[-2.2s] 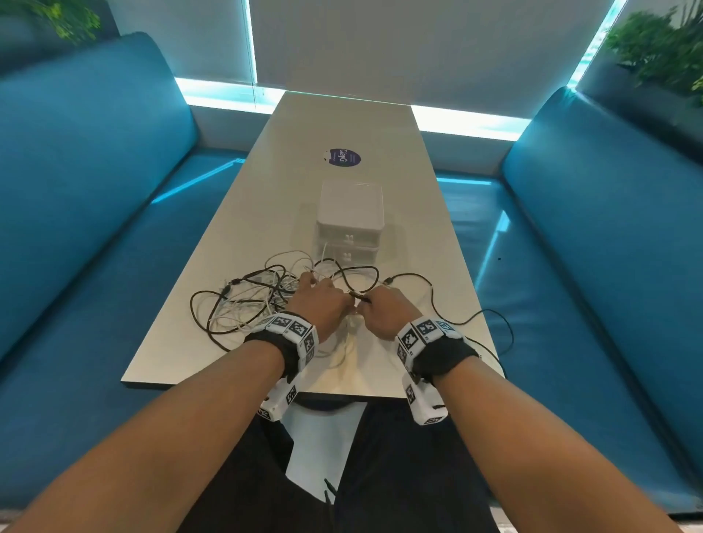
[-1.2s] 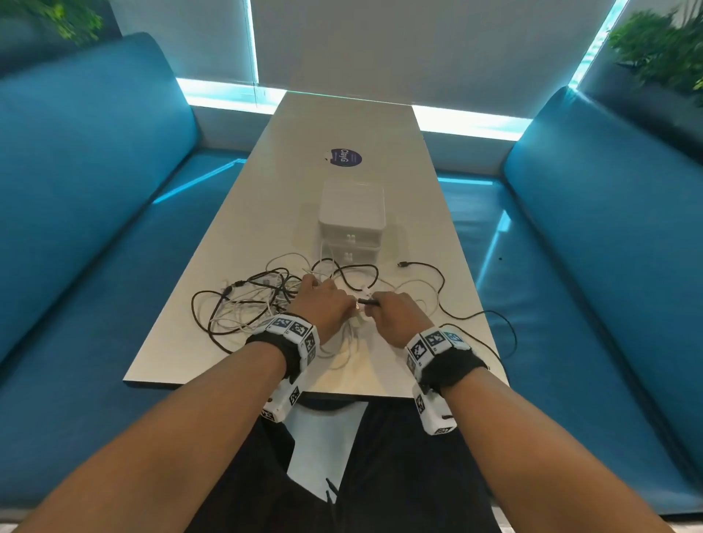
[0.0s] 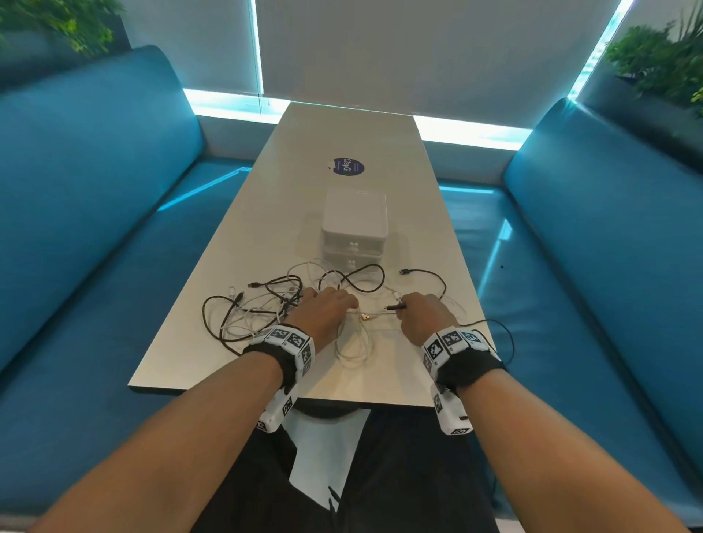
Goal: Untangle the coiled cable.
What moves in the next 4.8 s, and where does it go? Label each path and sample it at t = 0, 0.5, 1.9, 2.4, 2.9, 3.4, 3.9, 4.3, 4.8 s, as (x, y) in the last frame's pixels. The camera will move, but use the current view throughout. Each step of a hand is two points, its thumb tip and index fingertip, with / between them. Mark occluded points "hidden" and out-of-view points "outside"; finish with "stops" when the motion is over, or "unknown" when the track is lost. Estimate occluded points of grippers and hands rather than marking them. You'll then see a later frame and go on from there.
tangle of black and white cables: (272, 308) (274, 311) (279, 314) (282, 316) (282, 316) (326, 326) (332, 327) (332, 330) (323, 327)
white cable: hidden hidden hidden (376, 321) (376, 330) (379, 334) (386, 337) (383, 338) (406, 327)
left hand: (340, 313)/(355, 306) (339, 310)/(345, 310) (354, 305)/(359, 305) (343, 311)/(357, 309) (345, 309)/(356, 313) (323, 304)/(339, 290) (323, 300)/(334, 284) (348, 294)/(349, 297) (313, 293)/(326, 296)
right hand: (401, 306)/(403, 310) (375, 316)/(374, 324) (405, 304)/(405, 311) (400, 293)/(402, 293) (377, 298)/(377, 310) (376, 307)/(380, 311) (388, 304)/(392, 313) (374, 303)/(385, 313) (417, 304)/(424, 307)

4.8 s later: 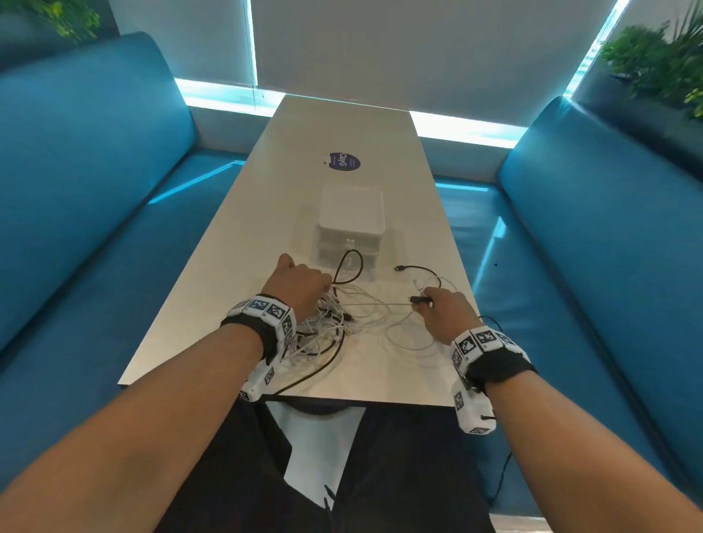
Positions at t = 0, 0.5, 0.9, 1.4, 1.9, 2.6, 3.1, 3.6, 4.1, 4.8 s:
tangle of black and white cables: (319, 324) (327, 331) (329, 333) (326, 335) (323, 334) (328, 331) (331, 330) (332, 324) (332, 322) (323, 313)
thin black cable: (479, 316) (474, 318) (461, 320) (457, 320) (468, 318) (445, 312) (439, 279) (474, 315) (463, 314) (463, 314)
white cable: (402, 324) (392, 329) (384, 332) (396, 321) (398, 339) (447, 333) (440, 312) (436, 310) (415, 316) (416, 312)
left hand: (308, 289)/(322, 293) (336, 307)/(340, 314) (348, 306)/(343, 313) (352, 306)/(351, 310) (355, 328)/(354, 303) (351, 324)/(359, 302) (350, 325)/(367, 307) (352, 323)/(354, 278) (325, 332)/(339, 292) (343, 313)/(353, 274)
right hand: (414, 301)/(421, 304) (406, 300)/(414, 289) (378, 289)/(381, 299) (364, 307)/(365, 314) (393, 307)/(392, 309) (458, 322)/(463, 326) (441, 317)/(434, 295) (426, 301)/(424, 302) (385, 305)/(387, 312) (366, 325)/(375, 323)

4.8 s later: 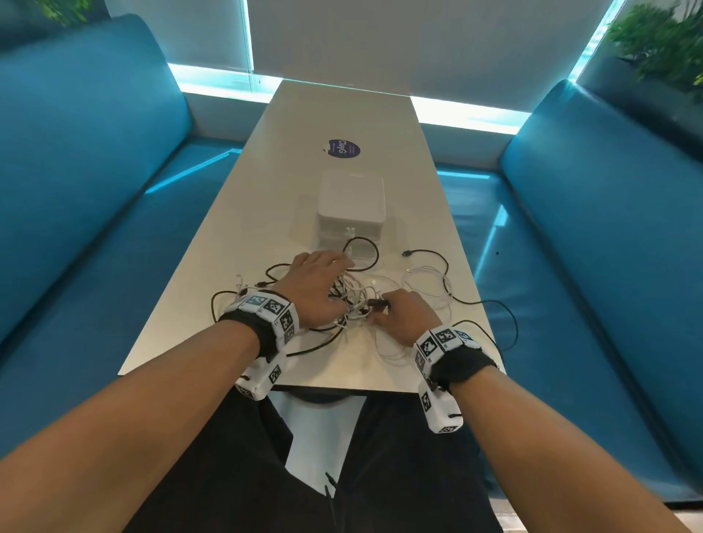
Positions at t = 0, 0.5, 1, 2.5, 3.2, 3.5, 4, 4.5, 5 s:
tangle of black and white cables: (324, 302) (281, 297) (268, 296) (263, 298) (257, 300) stops
white cable: (417, 301) (420, 297) (424, 286) (429, 281) (429, 279) (421, 281) (401, 279) (412, 272) (406, 271)
thick black cable: (360, 255) (359, 265) (371, 294) (380, 295) (382, 305) (369, 307) (369, 311) (374, 313) (363, 295)
left hand: (344, 303)/(353, 263) (368, 309)/(366, 300) (364, 302)/(359, 289) (360, 295)/(362, 298) (357, 304)/(354, 302) (360, 313)/(353, 307) (362, 310)/(355, 305) (348, 306)/(349, 300) (347, 290)/(351, 290)
right hand: (367, 314)/(376, 312) (386, 304)/(393, 308) (398, 293)/(403, 299) (417, 280)/(419, 282) (416, 285)/(417, 296) (381, 278)/(377, 294) (366, 288)/(365, 299) (396, 285)/(401, 294) (373, 293)/(377, 295)

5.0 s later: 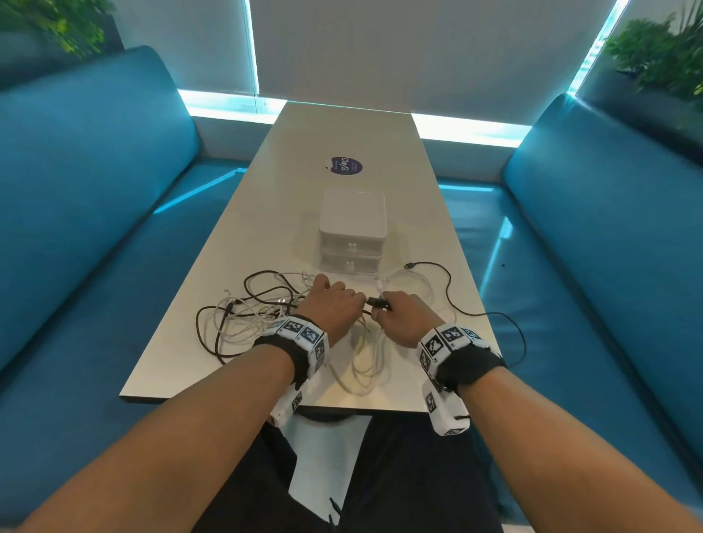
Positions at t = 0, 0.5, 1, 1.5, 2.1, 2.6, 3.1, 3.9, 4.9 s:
tangle of black and white cables: (255, 316) (254, 316) (259, 317) (254, 316) (250, 315) (252, 316) (242, 316) (237, 319) (248, 316)
thin black cable: (468, 314) (468, 314) (467, 314) (481, 314) (479, 314) (469, 313) (483, 313) (479, 311) (470, 311)
white cable: (409, 286) (407, 284) (410, 284) (412, 284) (420, 287) (413, 288) (419, 287) (428, 289) (427, 295)
thick black cable: (366, 311) (366, 314) (375, 313) (375, 316) (384, 317) (375, 310) (381, 317) (384, 321) (379, 325)
left hand: (349, 306)/(354, 306) (359, 313)/(349, 311) (368, 310)/(366, 309) (345, 311)/(341, 308) (360, 316)/(357, 313) (356, 311)/(360, 312) (350, 315)/(340, 316) (336, 308)/(329, 314) (370, 307)/(360, 314)
right hand: (375, 309)/(380, 311) (374, 313)/(380, 319) (389, 309)/(394, 311) (410, 311)/(417, 314) (417, 316)/(424, 317) (379, 312)/(384, 305) (422, 305)/(425, 304) (427, 307)/(432, 306) (380, 310)/(383, 312)

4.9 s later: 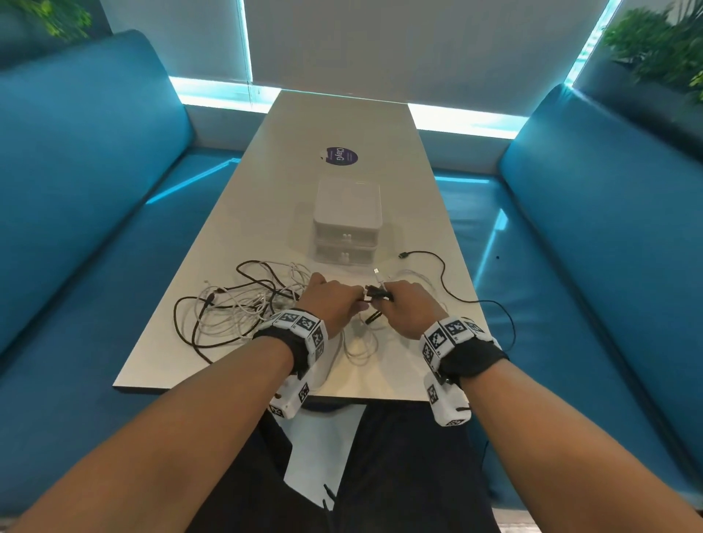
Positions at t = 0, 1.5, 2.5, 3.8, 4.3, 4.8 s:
tangle of black and white cables: (242, 307) (245, 314) (250, 316) (253, 313) (259, 313) (261, 312)
white cable: (422, 286) (432, 285) stops
thick black cable: (373, 315) (380, 285) (370, 296) (369, 304) (362, 301) (364, 309)
left hand: (364, 298)/(355, 304) (357, 294)/(348, 303) (355, 293)/(349, 300) (339, 299)/(334, 298) (346, 301)/(341, 302) (347, 313)/(339, 310)
right hand: (374, 300)/(377, 303) (374, 291)/(375, 298) (371, 299)/(370, 306) (403, 304)/(404, 305) (368, 299)/(371, 307) (371, 306)/(379, 307)

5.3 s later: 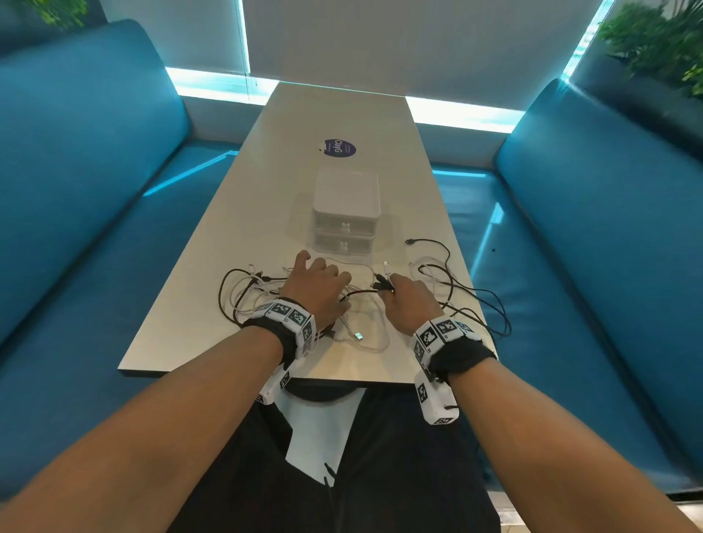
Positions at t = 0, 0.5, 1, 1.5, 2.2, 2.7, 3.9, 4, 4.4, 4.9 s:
left hand: (351, 300)/(342, 284) (346, 304)/(338, 293) (352, 294)/(343, 294) (342, 294)/(340, 299) (352, 300)/(340, 304) (343, 297)/(336, 300) (342, 292)/(333, 297) (349, 289)/(337, 297) (347, 293)/(335, 298) (346, 298)/(333, 304)
right hand: (382, 289)/(388, 293) (405, 280)/(410, 281) (406, 287)/(411, 289) (390, 282)/(393, 279) (370, 300)/(370, 305) (400, 289)/(397, 294) (370, 287)/(368, 289) (360, 292)/(358, 299) (364, 291)/(363, 300) (400, 278)/(401, 282)

